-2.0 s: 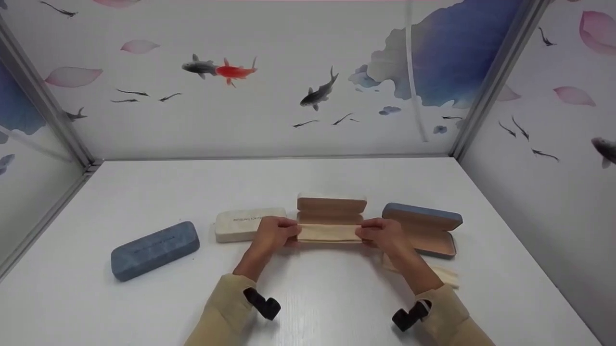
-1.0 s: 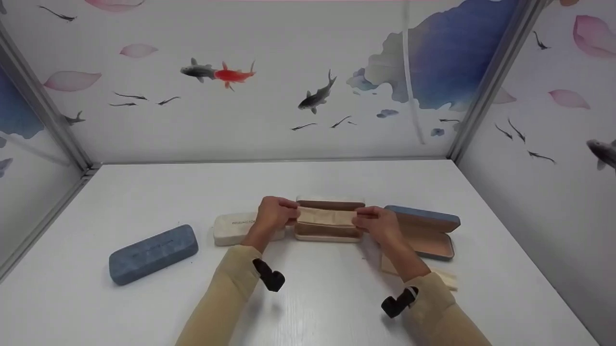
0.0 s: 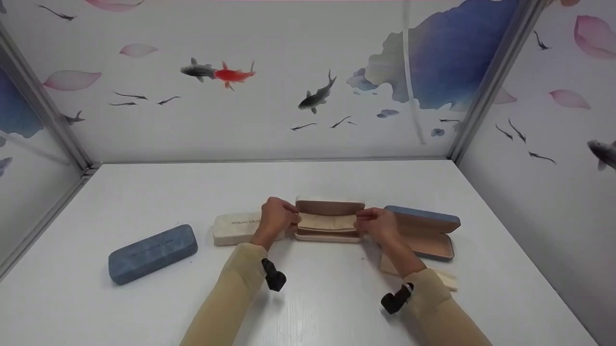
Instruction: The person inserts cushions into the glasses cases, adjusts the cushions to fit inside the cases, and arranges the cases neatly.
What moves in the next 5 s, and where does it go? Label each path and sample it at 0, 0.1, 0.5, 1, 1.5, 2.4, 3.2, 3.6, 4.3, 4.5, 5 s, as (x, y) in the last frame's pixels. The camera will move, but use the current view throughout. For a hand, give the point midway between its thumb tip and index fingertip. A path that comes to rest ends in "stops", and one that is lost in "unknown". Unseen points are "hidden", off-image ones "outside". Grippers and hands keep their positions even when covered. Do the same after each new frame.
left hand: (304, 216) (304, 216) (304, 217) (304, 218) (302, 214) (307, 204) (307, 201) (303, 201) (302, 203) (304, 207) (306, 212)
right hand: (360, 220) (360, 221) (359, 220) (359, 221) (362, 218) (362, 204) (360, 208) (358, 207) (363, 211) (358, 215) (360, 220)

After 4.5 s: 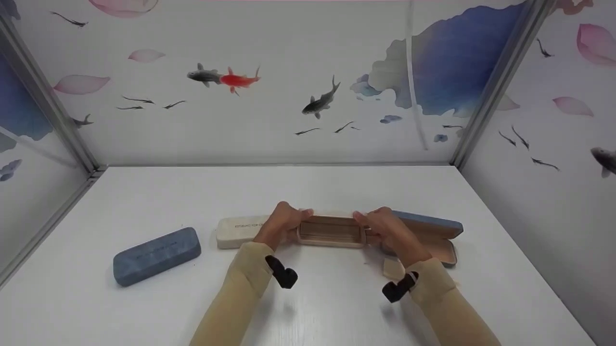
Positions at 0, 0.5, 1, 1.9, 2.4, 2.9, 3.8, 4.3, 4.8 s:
left hand: (307, 212) (309, 216) (308, 218) (307, 224) (307, 227) (306, 228) (308, 224) (317, 216) (350, 223)
right hand: (360, 220) (362, 225) (362, 228) (363, 226) (363, 228) (362, 230) (365, 228) (381, 231) (415, 246)

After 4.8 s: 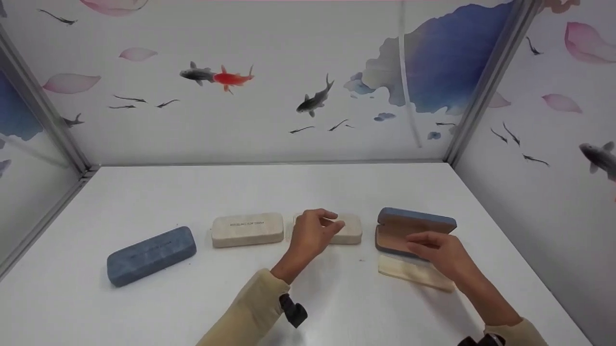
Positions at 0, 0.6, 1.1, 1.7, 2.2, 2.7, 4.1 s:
pale yellow folded cloth: (415, 272) (415, 272) (415, 272) (428, 273) (429, 270) (423, 247) (415, 238)
left hand: (345, 221) (386, 248) (391, 260) (386, 260) (391, 259) (389, 238) (383, 228)
right hand: (409, 242) (441, 257) (446, 266) (445, 276) (449, 272) (445, 250) (445, 240)

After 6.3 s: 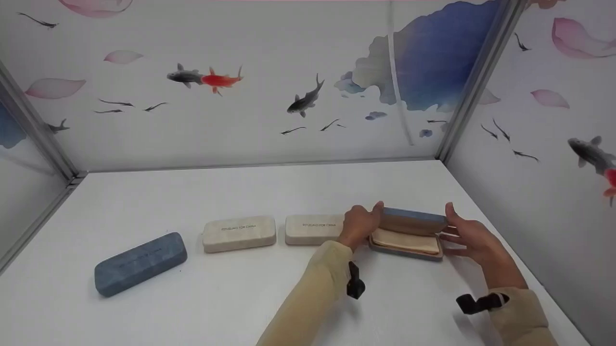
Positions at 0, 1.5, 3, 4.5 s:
left hand: (376, 209) (384, 219) (382, 232) (368, 228)
right hand: (448, 214) (433, 229) (436, 237) (433, 230)

